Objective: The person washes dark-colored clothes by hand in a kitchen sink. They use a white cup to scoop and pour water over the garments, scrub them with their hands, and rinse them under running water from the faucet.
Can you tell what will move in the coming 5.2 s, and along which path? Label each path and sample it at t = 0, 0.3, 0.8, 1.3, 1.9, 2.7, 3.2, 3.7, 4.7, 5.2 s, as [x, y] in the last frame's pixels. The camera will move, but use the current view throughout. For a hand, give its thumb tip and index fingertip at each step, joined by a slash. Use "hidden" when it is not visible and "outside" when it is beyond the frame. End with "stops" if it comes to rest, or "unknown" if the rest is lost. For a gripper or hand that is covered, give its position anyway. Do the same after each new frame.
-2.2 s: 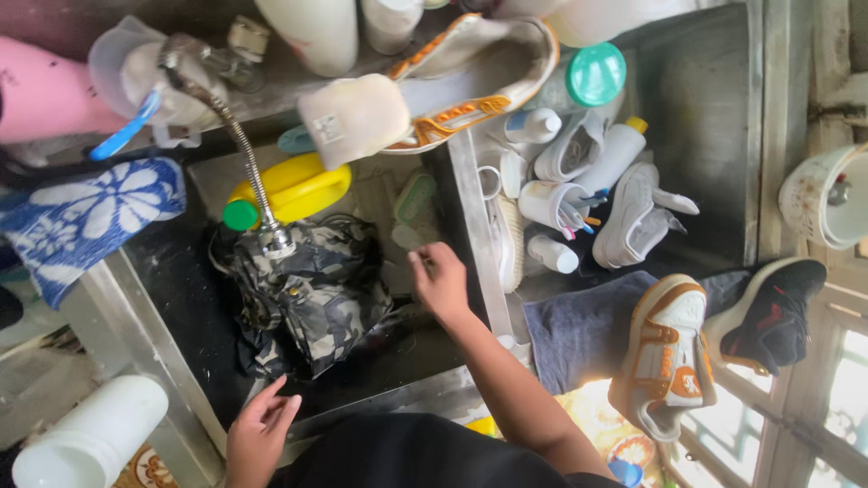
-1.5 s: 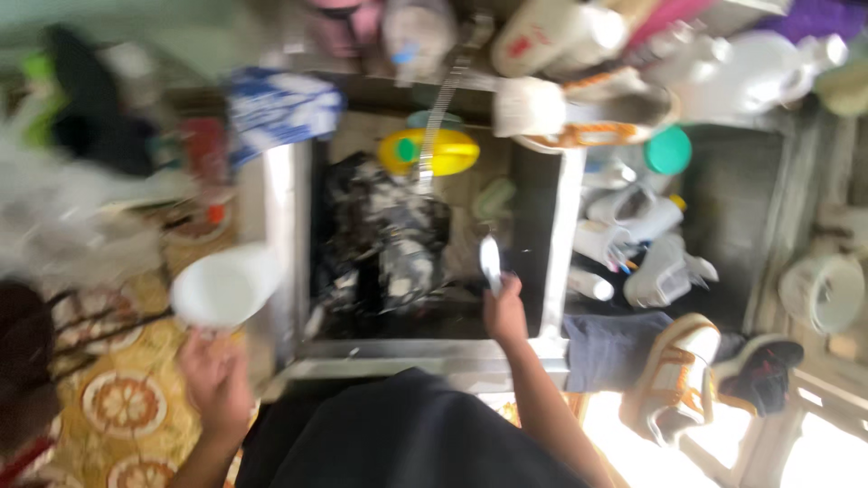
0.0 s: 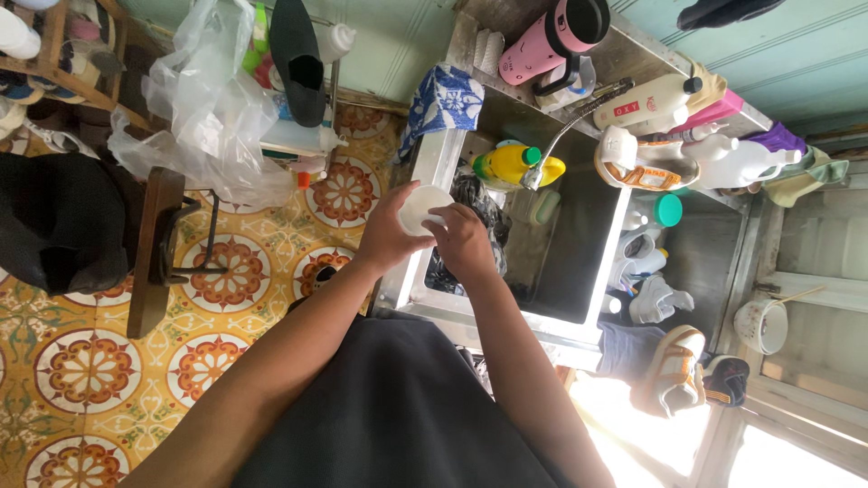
white plastic cup: [425, 210] [424, 213] [425, 212] [411, 214] [325, 235] [363, 221] [410, 224] [415, 261] stops
white-handled scrub brush: [438, 217] [444, 213] [519, 235] [553, 282] [534, 242] [534, 264] [570, 301] [459, 284] [425, 264] [420, 263]
left hand: [433, 242]/[417, 183] [436, 244]/[416, 184] [437, 243]/[414, 181] [399, 207]/[405, 185] [312, 225]/[307, 221] [353, 210]/[344, 198] [402, 228]/[410, 206] [395, 271]/[404, 243] [394, 271]/[394, 241] [394, 270]/[396, 241]
right hand: [429, 225]/[429, 217] [438, 214]/[443, 205] [547, 249]/[554, 242] [548, 291]/[549, 291] [522, 260]/[539, 242] [532, 278]/[538, 267] [569, 313]/[576, 305] [469, 293]/[478, 280] [417, 269]/[419, 257] [415, 266]/[417, 257]

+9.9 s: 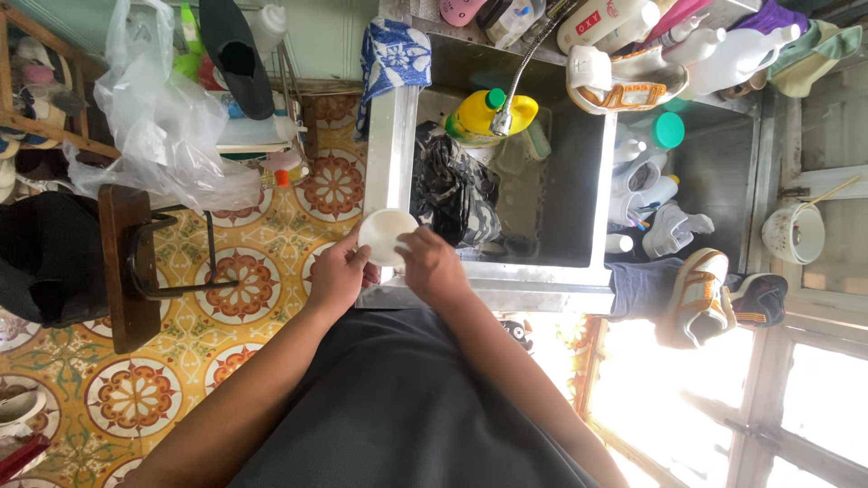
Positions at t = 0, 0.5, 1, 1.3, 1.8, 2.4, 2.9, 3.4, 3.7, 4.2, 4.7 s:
white-handled scrub brush: [404, 244] [406, 238] hidden hidden hidden hidden hidden hidden hidden hidden [420, 232]
right hand: [400, 250]/[399, 241] [401, 240]/[401, 234] [400, 238]/[398, 229] [395, 247]/[395, 239] [404, 242]/[400, 235] [388, 252]/[385, 240] [392, 250]/[391, 242] [401, 239]/[398, 234] [397, 247]/[395, 242] [404, 237]/[403, 230] [434, 236]/[436, 224]

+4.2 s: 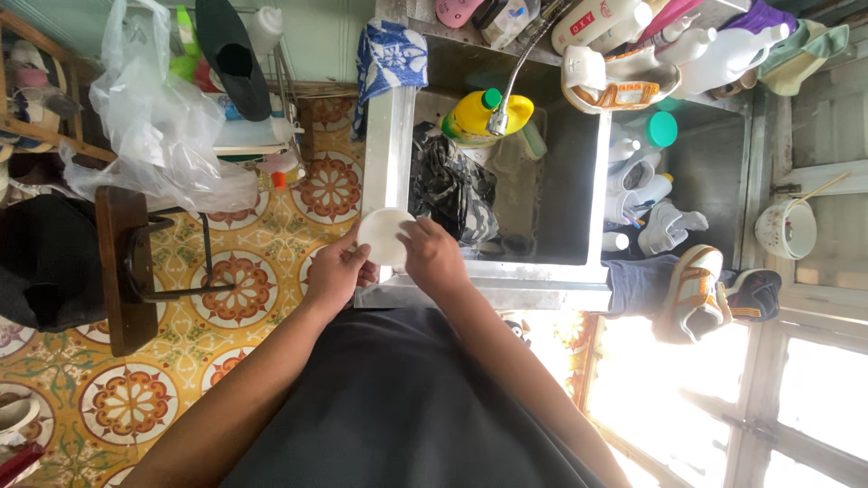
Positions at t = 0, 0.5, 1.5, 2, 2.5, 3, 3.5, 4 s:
white plastic cup: [385, 236] [388, 235] [382, 239] [384, 243] [382, 247] [382, 246] [355, 275] [338, 305]
white-handled scrub brush: hidden [418, 232] [520, 191] [517, 184] [517, 184] hidden hidden hidden
camouflage hat: [471, 199] [471, 199] [471, 199] [471, 199] [461, 181] [518, 208] [537, 174] [521, 205]
left hand: [367, 247]/[364, 219] [367, 247]/[350, 215] [361, 251]/[349, 243] [365, 258]/[354, 254] [363, 261]/[350, 256] [365, 258]/[345, 250] [335, 296]/[311, 281] [316, 326]/[285, 307]
right hand: [401, 237]/[401, 230] [431, 235]/[434, 223] [541, 185]/[547, 166] [534, 41]/[565, 1] [443, 211]/[476, 181] [563, 205]/[572, 193] [469, 184]/[493, 144] [488, 210]/[474, 192]

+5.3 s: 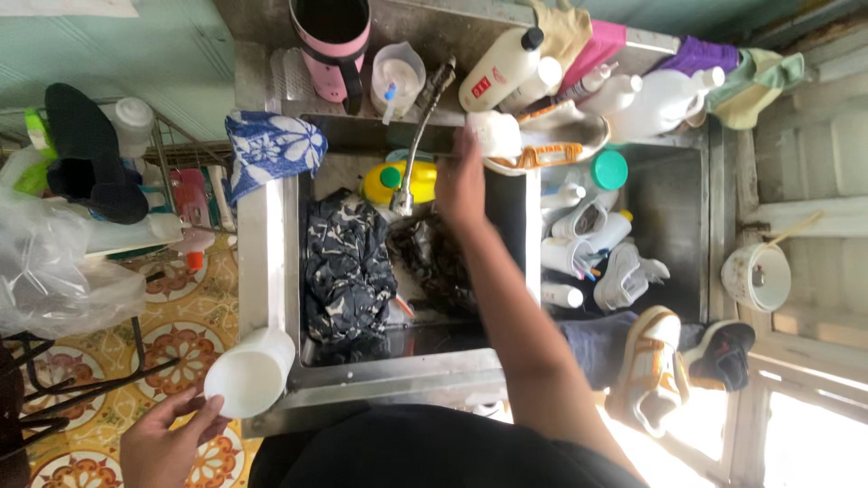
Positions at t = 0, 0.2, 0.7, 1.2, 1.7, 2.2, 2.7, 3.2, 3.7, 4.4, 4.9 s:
white plastic cup: [250, 373] [251, 374] [248, 375] [245, 378] [228, 398] [322, 421] [373, 425] [369, 372] [442, 387] [489, 376] [487, 377]
left hand: [215, 398]/[208, 387] [217, 402]/[199, 380] [214, 403]/[197, 385] [210, 406]/[199, 382] [204, 414]/[200, 388] [224, 426]/[223, 406] [288, 395]/[289, 376] [254, 408]/[255, 390] [347, 359]/[352, 343] [387, 279]/[358, 267] [351, 303]/[353, 281]
right hand: [444, 159]/[470, 122] [436, 111]/[455, 64] [434, 175]/[450, 147] [322, 376]/[320, 351] [248, 438]/[241, 428] [330, 462]/[331, 458] [368, 454]/[373, 454] [367, 402]/[372, 401] [443, 422]/[449, 418] [487, 411]/[487, 405] [486, 409]/[489, 404]

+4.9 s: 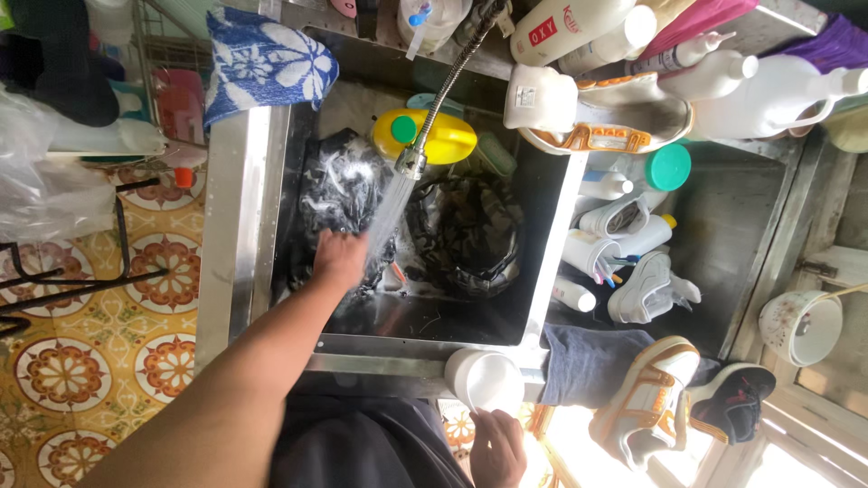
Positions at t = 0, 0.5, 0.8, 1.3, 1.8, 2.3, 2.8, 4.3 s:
white plastic cup: [484, 381] [489, 380] [493, 382] [490, 373] [504, 381] [503, 373] [503, 375] [498, 381]
dark camouflage garment: [345, 210] [349, 215] [351, 230] [362, 269] [349, 224] [349, 224] [370, 227] [354, 185]
left hand: [353, 262]/[359, 238] [381, 245]/[365, 176] [356, 234]/[361, 197] [361, 253]/[369, 205] [380, 241]/[377, 192] [372, 214]/[372, 200] [384, 268]/[365, 187] [416, 215]/[401, 205]
right hand: [475, 414]/[480, 412] [481, 414]/[487, 411] [484, 417]/[491, 415] [484, 406]/[491, 406] [494, 407]/[502, 405] [495, 408]/[503, 406] [496, 409]/[502, 407] [489, 417]/[498, 416]

